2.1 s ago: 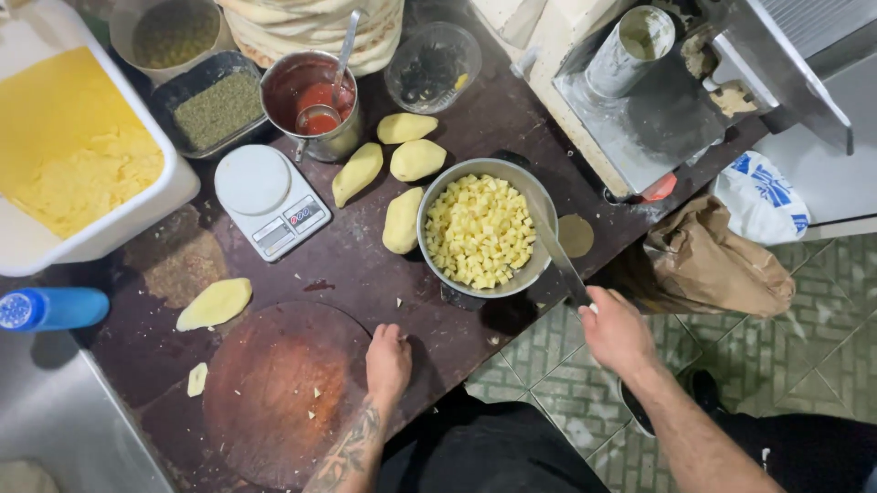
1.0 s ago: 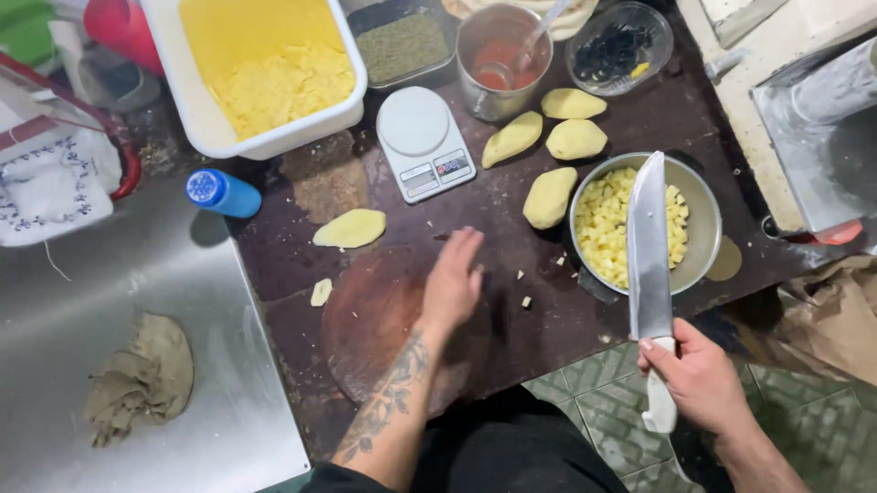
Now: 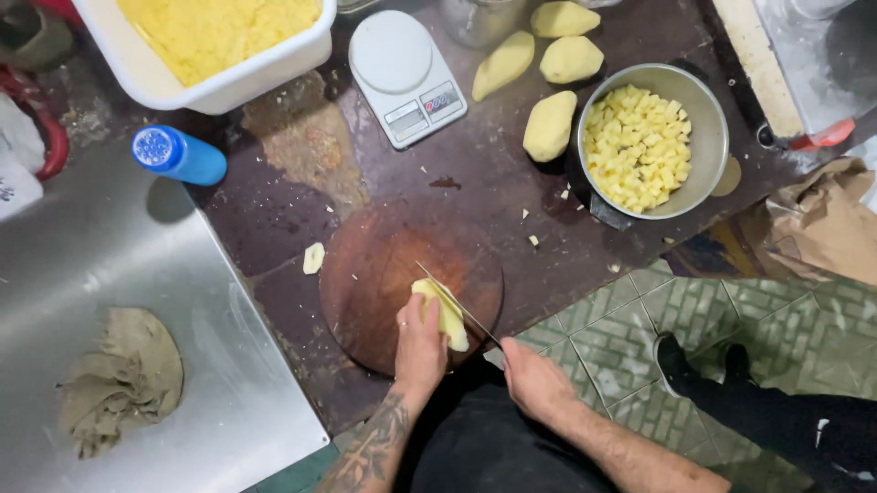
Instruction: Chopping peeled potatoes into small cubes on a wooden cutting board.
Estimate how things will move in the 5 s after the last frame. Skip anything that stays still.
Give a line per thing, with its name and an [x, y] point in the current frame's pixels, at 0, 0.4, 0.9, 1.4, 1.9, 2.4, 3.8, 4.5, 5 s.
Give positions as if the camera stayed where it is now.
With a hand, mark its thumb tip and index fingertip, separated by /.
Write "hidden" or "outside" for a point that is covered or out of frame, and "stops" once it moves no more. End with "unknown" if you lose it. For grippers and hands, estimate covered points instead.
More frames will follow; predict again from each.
large kitchen knife with white handle: [466, 312] [470, 289] [484, 284] [482, 276] [476, 286] [476, 297] [504, 296] [464, 292] [442, 286]
long flat piece of peeled potato: [441, 310] [465, 287] [472, 287] [473, 275] [469, 285] [466, 287] [449, 279] [449, 282] [439, 286]
left hand: [441, 329]/[421, 290] [464, 312]/[444, 279] [458, 292]/[460, 271] [460, 291]/[458, 267] [468, 309]/[459, 275] [463, 302]/[453, 278] [448, 311]/[438, 269] [451, 299]/[444, 279] [440, 309]/[430, 282]
right hand: [505, 359]/[507, 346] [520, 347]/[519, 336] [527, 325]/[534, 333] [526, 331]/[526, 323] [511, 336]/[521, 342] [519, 326]/[526, 356] [530, 348]/[545, 342] [501, 322]/[505, 354] [478, 329]/[486, 328]

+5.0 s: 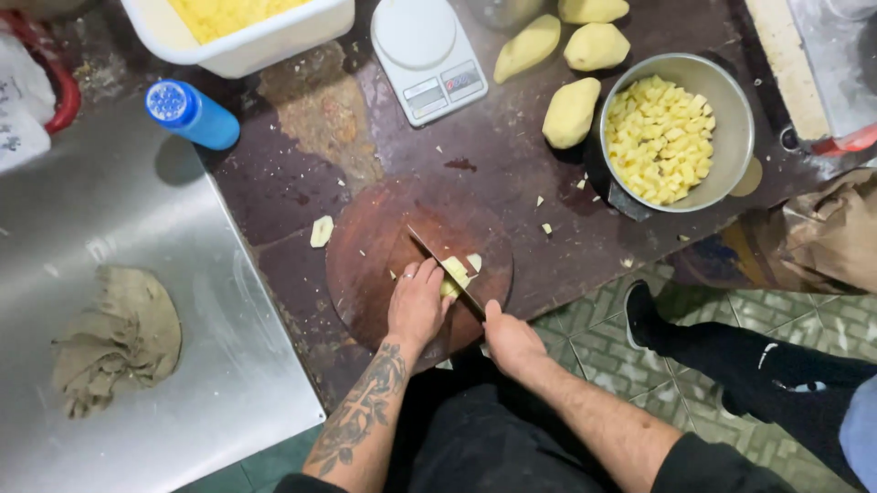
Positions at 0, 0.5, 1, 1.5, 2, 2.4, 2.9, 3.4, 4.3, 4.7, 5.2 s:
large kitchen knife with white handle: [452, 279] [441, 280] [442, 295] [427, 297] [415, 304] [414, 306] [527, 277] [457, 296] [745, 150] [549, 255] [470, 283]
long flat piece of peeled potato: [451, 277] [447, 280] [447, 286] [440, 287] [439, 293] [436, 290] [451, 281] [450, 258] hidden hidden hidden
left hand: [450, 301]/[441, 272] [444, 307]/[434, 279] [438, 318]/[422, 284] [428, 321]/[417, 297] [420, 321]/[410, 299] [415, 320]/[407, 302] [472, 308]/[448, 257] [460, 270]/[450, 248] [518, 200]/[500, 179] [465, 281]/[401, 240] [477, 258]/[474, 239]
right hand: [487, 325]/[495, 324] [482, 328]/[488, 324] [480, 345]/[487, 336] [465, 353]/[476, 347] [462, 345]/[463, 339] [455, 355]/[466, 349] [537, 319]/[542, 315] [460, 337]/[459, 328] [778, 220]/[784, 208] [591, 296]/[591, 287] [495, 331]/[497, 325]

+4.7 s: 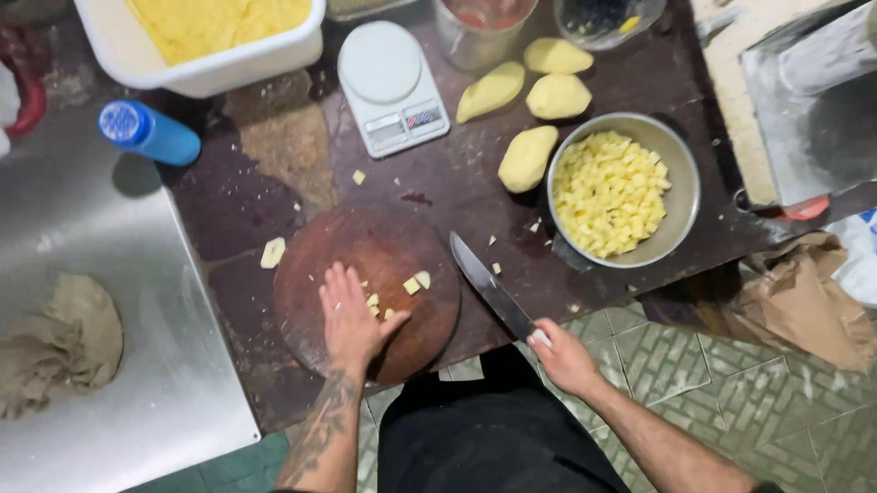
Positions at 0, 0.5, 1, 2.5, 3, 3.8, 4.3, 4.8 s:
large kitchen knife with white handle: [496, 294] [416, 315] [666, 310] [742, 373] [723, 400] hidden hidden hidden
plump peeled potato: [558, 96] [558, 96] [558, 96] [558, 96] [569, 92] [436, 247] [326, 337] [367, 294]
left hand: [406, 314]/[347, 269] [422, 292]/[420, 273] [570, 191]/[559, 164] [564, 165]/[565, 159] [566, 108]/[574, 72] [427, 233]/[446, 217] [309, 353]/[301, 328] [371, 304]/[342, 295]
right hand: [530, 340]/[533, 329] [433, 365]/[438, 358] [690, 369]/[699, 368] [735, 452]/[730, 459] [720, 469]/[720, 469] unknown

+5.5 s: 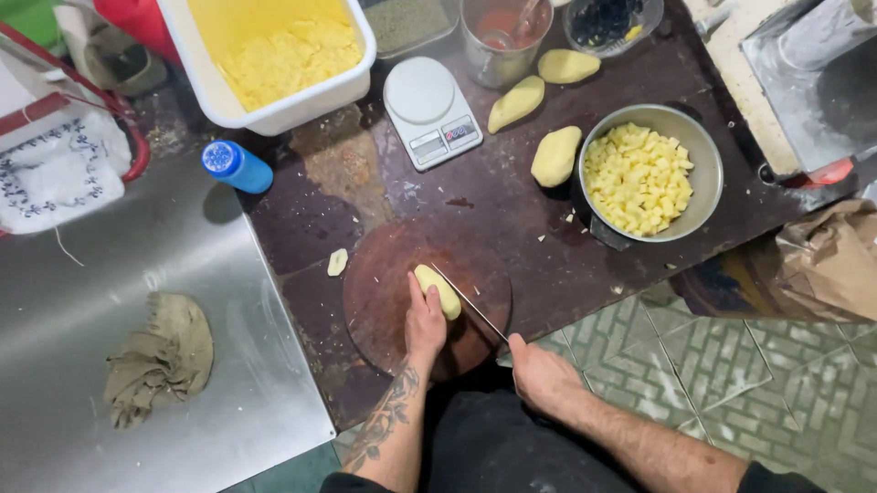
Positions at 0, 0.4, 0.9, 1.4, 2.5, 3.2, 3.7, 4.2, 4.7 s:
large kitchen knife with white handle: [476, 308] [472, 320] [454, 303] [438, 277] [459, 323] [434, 297] [450, 313] [442, 308] [434, 303]
plump peeled potato: [438, 290] [435, 288] [434, 291] [428, 279] [427, 306] [429, 304] [424, 299] stops
left hand: [432, 293]/[410, 276] [435, 293]/[403, 274] [438, 293]/[401, 278] [439, 292]/[400, 273] [430, 302]/[397, 291] stops
right hand: [519, 365]/[522, 359] [516, 371]/[518, 363] [493, 336]/[504, 358] [470, 328]/[484, 323] [498, 375]/[506, 367] [469, 339]/[479, 339] [489, 360]/[501, 351] [477, 353]/[491, 342] [466, 346]/[479, 338]

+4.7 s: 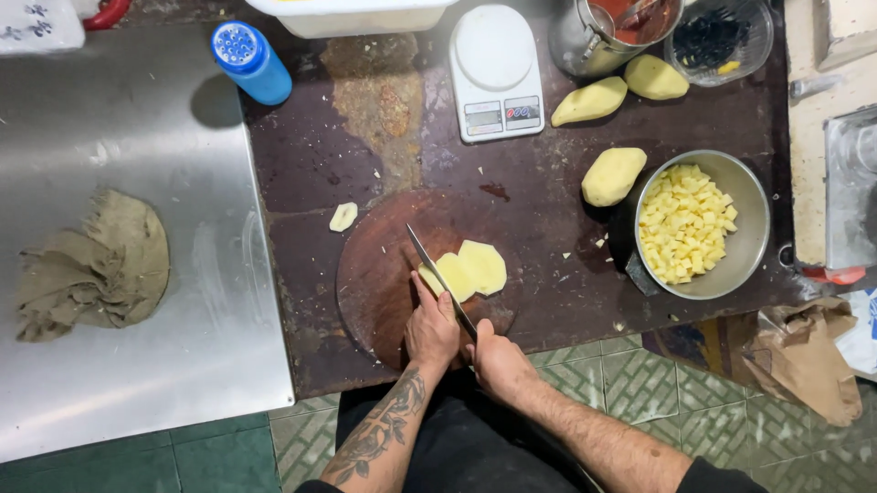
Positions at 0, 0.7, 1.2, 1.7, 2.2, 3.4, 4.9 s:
large kitchen knife with white handle: [447, 292] [443, 289] [449, 291] [439, 307] [425, 298] [444, 307] [426, 308]
plump peeled potato: [436, 288] [436, 290] [420, 306] [431, 309] [424, 300] [425, 308] [416, 299]
left hand: [448, 292]/[412, 270] [448, 293]/[410, 270] [412, 326]/[383, 297] [431, 333]/[425, 302] [423, 337]/[419, 302] [405, 322]/[412, 307] [403, 345]/[404, 303]
right hand: [470, 347]/[485, 342] [476, 339]/[482, 332] [478, 339]/[491, 330] [479, 362]/[480, 356] [466, 346]/[470, 363] [473, 367]/[484, 357] [453, 360]/[450, 384]

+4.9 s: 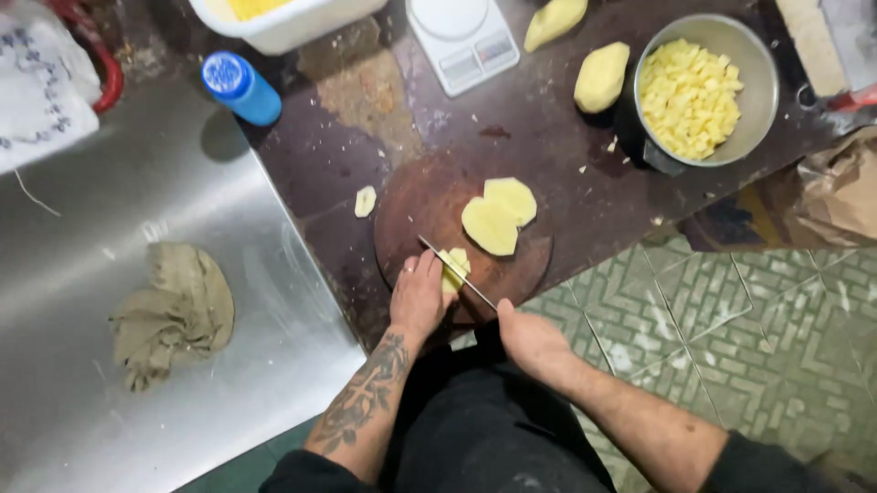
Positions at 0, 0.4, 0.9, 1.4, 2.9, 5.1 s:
large kitchen knife with white handle: [465, 278] [460, 301] [445, 303] [432, 308] [456, 323] hidden
plump peeled potato: [452, 270] [452, 291] [446, 295] [440, 298] [463, 293] hidden
oval potato slice: [489, 226] [489, 226] [489, 226] [489, 226] [492, 257] hidden
left hand: [454, 313]/[442, 274] [451, 323]/[436, 286] [441, 330]/[428, 294] [433, 327]/[418, 296] [477, 252]/[487, 241] unknown
right hand: [505, 314]/[510, 341] [503, 343]/[508, 344] [489, 341]/[495, 350] [475, 335]/[481, 350] [484, 351]/[491, 345] unknown

